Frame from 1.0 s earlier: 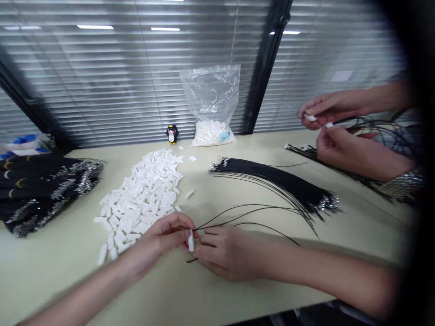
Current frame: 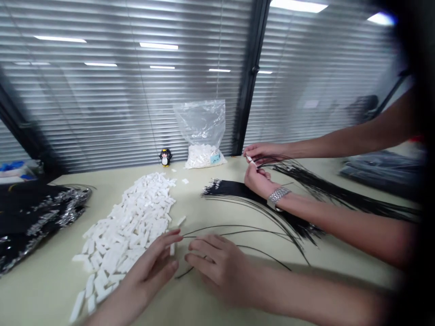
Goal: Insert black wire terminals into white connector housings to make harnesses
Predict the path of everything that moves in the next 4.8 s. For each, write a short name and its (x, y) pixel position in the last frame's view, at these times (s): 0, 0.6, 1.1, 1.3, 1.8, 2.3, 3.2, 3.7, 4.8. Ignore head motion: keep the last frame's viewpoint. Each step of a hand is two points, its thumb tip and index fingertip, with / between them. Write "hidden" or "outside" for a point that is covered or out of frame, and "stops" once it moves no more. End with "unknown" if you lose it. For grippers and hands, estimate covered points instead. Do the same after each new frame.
white connector housing with black wires: (173, 249) (181, 257) (180, 261) (180, 261) (180, 264) (179, 266) stops
left hand: (177, 258)/(182, 239) (175, 255)/(180, 238) (177, 255)/(181, 243) (178, 255)/(182, 243) (176, 255)/(181, 247) (178, 263)/(181, 251) (178, 266)/(182, 254) (178, 267)/(182, 258) (178, 266)/(182, 258)
right hand: (203, 270)/(189, 261) (197, 278)/(183, 266) (197, 281)/(183, 271) (197, 283)/(181, 278) (196, 284)/(182, 282) (195, 288)/(182, 286) (196, 288)/(185, 286) stops

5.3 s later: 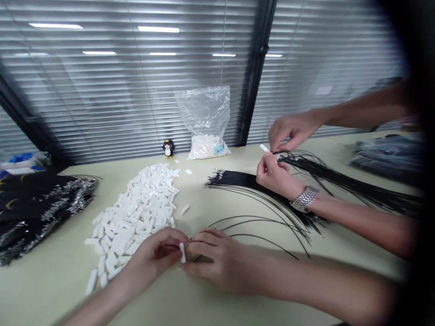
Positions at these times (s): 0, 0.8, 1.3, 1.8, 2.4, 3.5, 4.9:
right hand: (202, 268)/(186, 268) (202, 269)/(187, 267) (202, 267)/(187, 268) (202, 268)/(186, 266) (203, 270)/(187, 268) (202, 268)/(187, 267) (202, 250)/(198, 249)

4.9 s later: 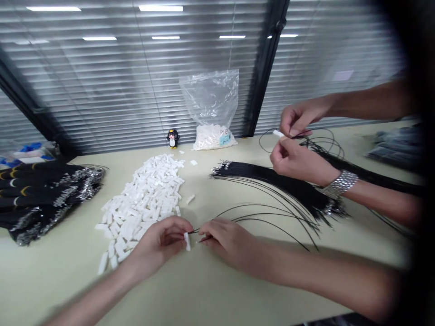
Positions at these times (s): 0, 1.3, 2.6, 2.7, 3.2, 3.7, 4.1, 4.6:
white connector housing with black wires: (188, 242) (192, 252) (194, 255) (194, 256) (195, 258) (196, 260) (197, 260) (197, 252)
left hand: (187, 241)/(191, 232) (190, 246)/(192, 231) (191, 247)/(194, 230) (191, 247)/(195, 231) (190, 252)/(196, 231) (192, 253)/(196, 232) (192, 253)/(197, 234) (193, 245)/(196, 231)
right hand: (208, 239)/(203, 238) (209, 243)/(208, 244) (208, 245)/(210, 246) (208, 245)/(211, 247) (208, 247)/(212, 248) (207, 248)/(212, 249) (206, 248)/(210, 249) (209, 243)/(213, 248)

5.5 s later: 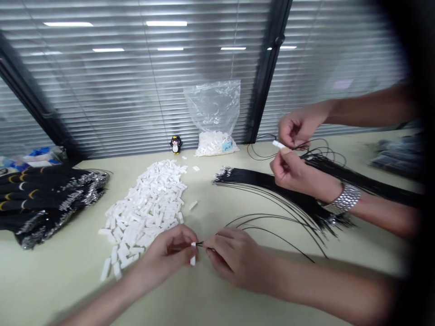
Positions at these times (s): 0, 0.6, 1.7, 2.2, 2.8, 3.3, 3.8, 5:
black wire with metal terminal: (260, 228) (259, 228) (245, 226) (247, 228) stops
right hand: (213, 252)/(211, 251) (212, 248)/(209, 246) (228, 198)/(221, 188) (229, 198)/(220, 188) (232, 199)/(221, 190) (233, 200)/(223, 196) (229, 202)/(224, 200) (227, 201)/(229, 200)

